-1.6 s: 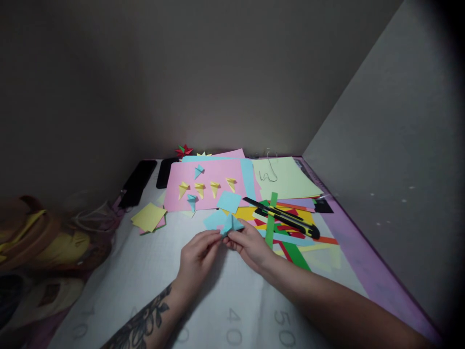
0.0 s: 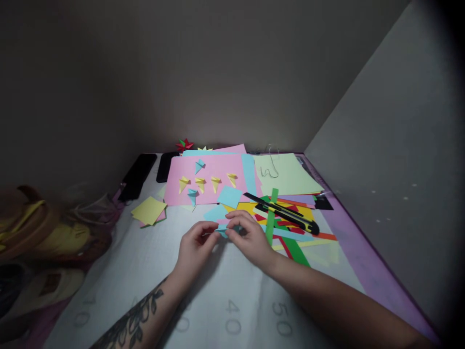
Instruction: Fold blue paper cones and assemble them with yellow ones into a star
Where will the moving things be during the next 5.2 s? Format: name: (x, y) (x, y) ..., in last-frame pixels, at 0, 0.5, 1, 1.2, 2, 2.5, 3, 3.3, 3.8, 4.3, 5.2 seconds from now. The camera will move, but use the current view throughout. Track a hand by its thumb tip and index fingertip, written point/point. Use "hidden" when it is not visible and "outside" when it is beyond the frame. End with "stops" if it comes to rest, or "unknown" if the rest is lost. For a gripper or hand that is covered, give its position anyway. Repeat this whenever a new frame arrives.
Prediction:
folded blue paper cone: (222, 230) (223, 232) (220, 235) (220, 235) (223, 231) (227, 221) (228, 224) (229, 223) (229, 224) (229, 223) (233, 222)
left hand: (218, 233)/(218, 228) (222, 235)/(223, 234) (219, 239)/(222, 242) (220, 239)/(222, 243) (221, 233)/(222, 238) (221, 231)/(223, 237) (220, 235)/(222, 236) (220, 235)/(221, 240) stops
right hand: (228, 230)/(228, 231) (228, 232)/(226, 233) (227, 237)/(221, 240) (227, 237)/(221, 239) (228, 232)/(227, 232) (226, 230)/(228, 230) (229, 229)/(231, 232) (229, 229)/(230, 233) (229, 230)/(230, 233) (229, 230)/(230, 233) (228, 230)/(241, 207)

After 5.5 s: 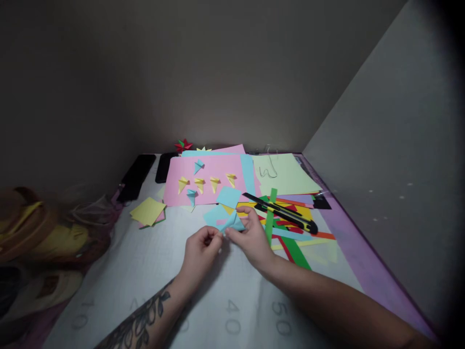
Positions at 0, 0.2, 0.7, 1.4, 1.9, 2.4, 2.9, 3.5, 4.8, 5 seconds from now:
folded blue paper cone: (233, 222) (235, 220) (230, 222) (229, 221) (229, 222) (233, 222) (232, 225) (232, 228) (219, 241) (218, 239)
left hand: (221, 235)/(221, 241) (216, 236)/(217, 241) (218, 231)/(219, 239) (220, 236)/(222, 235) (222, 233)/(216, 233) (225, 236)/(218, 236) (223, 236)/(223, 242) (221, 238)/(221, 244) (213, 243)/(220, 234) (212, 246)/(220, 231)
right hand: (227, 229)/(238, 212) (230, 226)/(242, 212) (228, 230)/(235, 216) (229, 229)/(236, 217) (227, 231)/(235, 218) (227, 228)/(237, 209) (226, 232)/(236, 204) (246, 207)/(256, 195) (229, 235)/(224, 233) (228, 237)/(223, 237)

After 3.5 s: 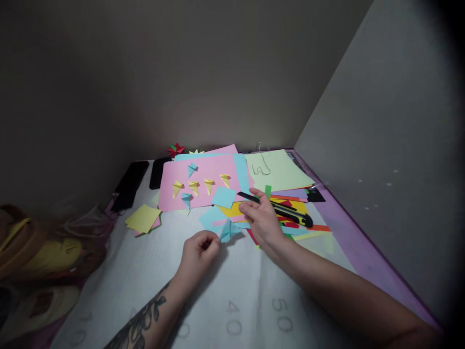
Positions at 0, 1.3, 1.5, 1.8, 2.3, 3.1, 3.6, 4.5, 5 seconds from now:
folded blue paper cone: (228, 231) (215, 244) (214, 243) (216, 236) (217, 235) (218, 234) (220, 244) (219, 234) (222, 238)
left hand: (217, 242)/(218, 247) (209, 247)/(216, 237) (208, 250)/(216, 234) (212, 246)/(216, 234) (214, 242)/(217, 236) (218, 240)/(208, 228) (220, 244)/(216, 237) (211, 235)/(209, 233) (215, 239)/(214, 245)
right hand: (239, 209)/(249, 195) (225, 238)/(220, 236) (225, 239)/(219, 240) (222, 236)/(221, 236) (224, 235)/(222, 237) (220, 237)/(228, 231) (221, 237)/(228, 233) (226, 233)/(220, 222) (224, 226)/(222, 232)

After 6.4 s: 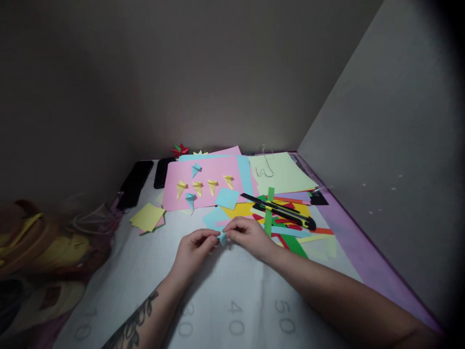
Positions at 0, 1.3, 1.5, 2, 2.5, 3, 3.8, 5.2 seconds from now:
right hand: (226, 233)/(224, 234) (227, 234)/(221, 226) (227, 232)/(226, 229) (224, 236)/(224, 233) (225, 230)/(224, 234) (224, 237)/(222, 238) (227, 237)/(225, 244) (228, 237)/(228, 241)

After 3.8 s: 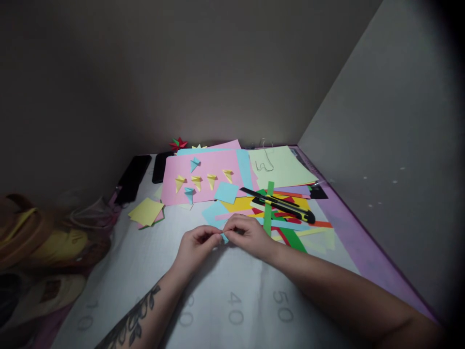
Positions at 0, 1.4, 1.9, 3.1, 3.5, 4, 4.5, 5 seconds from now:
folded blue paper cone: (224, 238) (218, 233) (224, 229) (221, 239) (221, 234) (218, 234) (212, 181) (209, 166)
left hand: (222, 236)/(222, 236) (222, 236)/(218, 232) (219, 240)/(217, 225) (216, 232)/(217, 236) (213, 229)/(213, 232) (217, 238)/(215, 241) (201, 232)/(204, 240) (197, 227)/(200, 234)
right hand: (226, 232)/(225, 238) (228, 231)/(227, 235) (228, 225)/(231, 229) (225, 234)/(227, 239) (226, 230)/(228, 235) (224, 235)/(224, 237) (215, 179)/(217, 184) (212, 159)/(212, 161)

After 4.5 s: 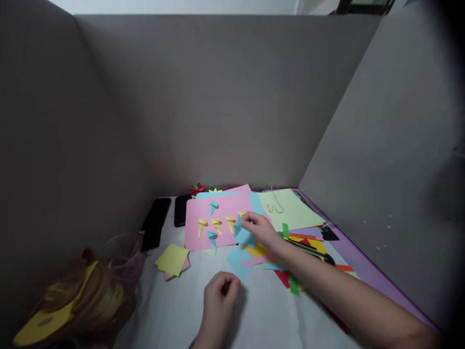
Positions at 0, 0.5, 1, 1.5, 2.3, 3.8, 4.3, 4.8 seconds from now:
folded blue paper cone: (239, 225) (227, 207) stops
blue paper square: (239, 261) (239, 261) (239, 261) (239, 261) (238, 260) (243, 268) (245, 275) (256, 302)
small dark tube: hidden hidden hidden outside outside outside outside (273, 283)
left hand: (237, 280)/(240, 289) (232, 274)/(234, 282) (234, 275)/(234, 282) (227, 269)/(227, 273) (232, 266)/(229, 257) (234, 267)/(229, 253) (234, 272)/(231, 261) (247, 288)/(249, 275)
right hand: (243, 223)/(244, 228) (230, 201)/(229, 202) (227, 207)/(224, 203) (256, 227)/(251, 222) (252, 289)/(241, 269) outside outside (290, 285)/(288, 284)

